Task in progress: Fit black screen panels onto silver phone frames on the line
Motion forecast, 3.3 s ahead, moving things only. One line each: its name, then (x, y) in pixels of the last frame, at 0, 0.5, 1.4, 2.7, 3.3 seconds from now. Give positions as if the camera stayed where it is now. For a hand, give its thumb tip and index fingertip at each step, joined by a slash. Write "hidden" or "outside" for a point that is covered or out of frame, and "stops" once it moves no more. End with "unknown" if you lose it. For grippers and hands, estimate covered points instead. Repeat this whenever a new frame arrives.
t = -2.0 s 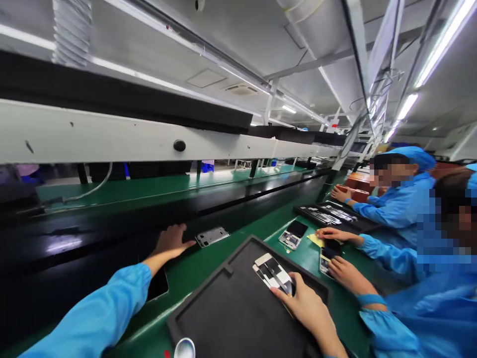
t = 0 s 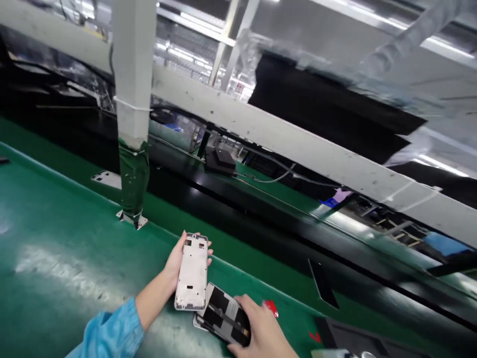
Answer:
silver phone frame: (192, 271) (193, 274) (212, 288) (222, 284) (214, 290)
black screen panel: (226, 315) (225, 314) (247, 267) (239, 245) (232, 243)
protective film with red tab: hidden hidden (254, 271) (289, 272) (271, 301)
left hand: (190, 230)/(201, 235) (193, 231)/(203, 239) (218, 249)/(236, 263) (216, 265)/(226, 249) (211, 249)/(221, 248)
right hand: (235, 348)/(227, 304) (239, 339)/(229, 298) (259, 281)/(267, 256) (290, 267)/(287, 280) (270, 296)/(278, 308)

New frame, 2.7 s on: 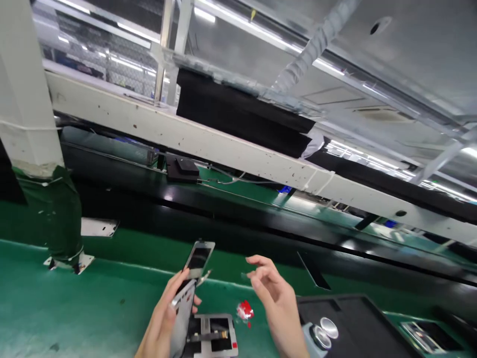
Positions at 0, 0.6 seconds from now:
silver phone frame: (181, 316) (176, 325)
protective film with red tab: (247, 275) (245, 306)
left hand: (170, 296)/(187, 270) (167, 277)/(185, 268)
right hand: (246, 272)/(247, 284) (243, 301)/(252, 310)

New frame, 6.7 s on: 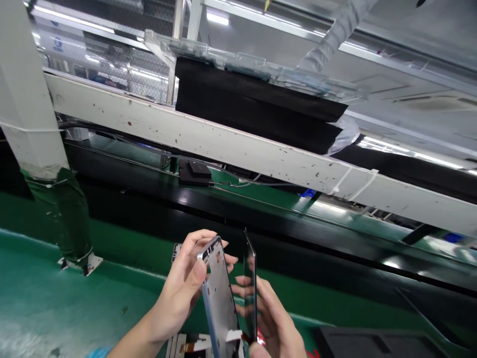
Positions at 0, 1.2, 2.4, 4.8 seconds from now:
black screen panel: (251, 288) hidden (227, 285) (219, 296)
left hand: (204, 255)/(215, 238) (209, 259)/(215, 245) (214, 253)/(215, 244) (216, 278)/(221, 254)

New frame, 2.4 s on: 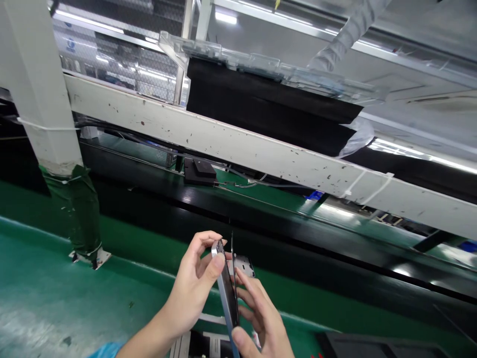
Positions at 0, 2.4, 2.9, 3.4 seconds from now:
black screen panel: (234, 283) (228, 294) stops
left hand: (222, 251)/(222, 242) (225, 276)/(229, 252) (228, 273)/(231, 250) (228, 273)/(231, 250)

